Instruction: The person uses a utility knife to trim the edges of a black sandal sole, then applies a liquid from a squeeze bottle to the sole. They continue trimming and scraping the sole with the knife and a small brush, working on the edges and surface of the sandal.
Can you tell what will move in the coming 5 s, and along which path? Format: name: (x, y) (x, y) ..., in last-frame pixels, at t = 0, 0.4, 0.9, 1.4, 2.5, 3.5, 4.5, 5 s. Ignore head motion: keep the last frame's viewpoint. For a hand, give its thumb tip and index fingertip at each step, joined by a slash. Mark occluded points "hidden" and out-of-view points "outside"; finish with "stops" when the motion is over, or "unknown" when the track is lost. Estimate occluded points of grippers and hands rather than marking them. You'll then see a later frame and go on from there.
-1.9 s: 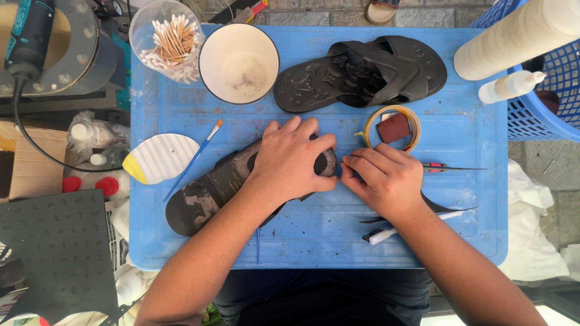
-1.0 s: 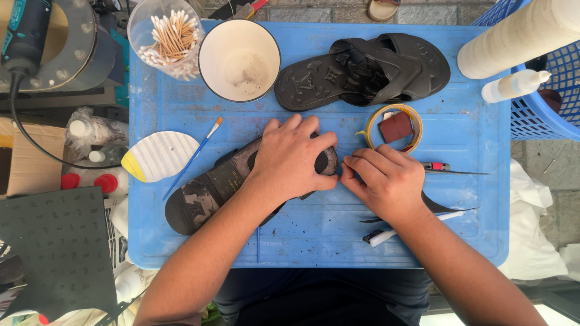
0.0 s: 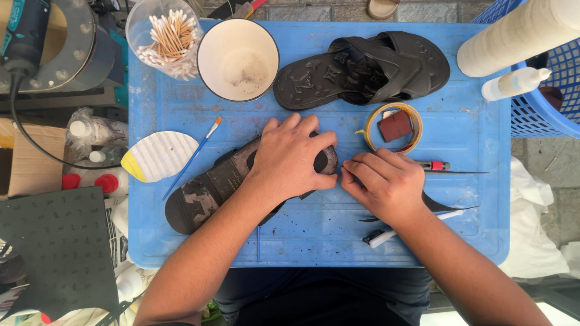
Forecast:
thin paintbrush with long black handle: (414, 170) (414, 169) (413, 171) (412, 169) (415, 163) (418, 149) (411, 146) (409, 143)
left hand: (331, 182)/(330, 149) (331, 183)/(330, 149) (329, 182)/(331, 148) (332, 183)/(330, 148) (328, 159)/(299, 124) (332, 219)/(323, 172) (332, 215)/(324, 168) (333, 214)/(323, 168)
right hand: (346, 167)/(350, 163) (346, 166)/(349, 162) (344, 169)/(348, 164) (345, 169)/(349, 164) (360, 166)/(362, 157) (361, 178)/(352, 169) (358, 174)/(346, 169) (357, 169)/(347, 166)

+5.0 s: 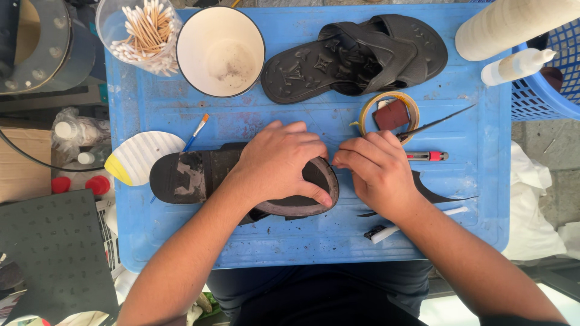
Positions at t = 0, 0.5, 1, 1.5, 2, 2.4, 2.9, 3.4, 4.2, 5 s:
thin paintbrush with long black handle: (405, 135) (407, 144) (410, 147) (414, 144) (527, 171) (542, 188) (440, 174) (467, 173) (430, 158) (418, 155)
yellow tape roll: (389, 118) (389, 118) (389, 118) (389, 118) (476, 129) (477, 131) (354, 149) (336, 153) (343, 143) (342, 146)
folded reddish-brown sandpaper: (391, 115) (391, 115) (391, 115) (391, 115) (477, 118) (479, 122) (430, 119) stops
left hand: (327, 212)/(315, 164) (327, 210)/(317, 163) (328, 208)/(317, 161) (332, 198)/(316, 154) (332, 190)/(315, 149) (323, 216)/(320, 144) (320, 213)/(321, 137) (314, 205)/(318, 136) (323, 197)/(316, 134) (319, 201)/(318, 135)
right hand: (351, 164)/(340, 162) (354, 168)/(341, 166) (356, 171)/(343, 170) (360, 168)/(352, 163) (434, 142)/(455, 132) (449, 156)/(466, 143) (362, 188)/(365, 175) (397, 166)/(404, 150) (348, 181)/(358, 153) (364, 155)/(358, 136)

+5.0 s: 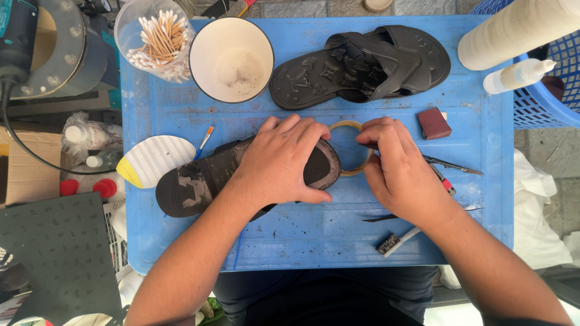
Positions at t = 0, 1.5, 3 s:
thin paintbrush with long black handle: (422, 158) (413, 128) (417, 138)
right hand: (369, 158)/(363, 139) (358, 154)/(345, 149) (358, 162)/(344, 155)

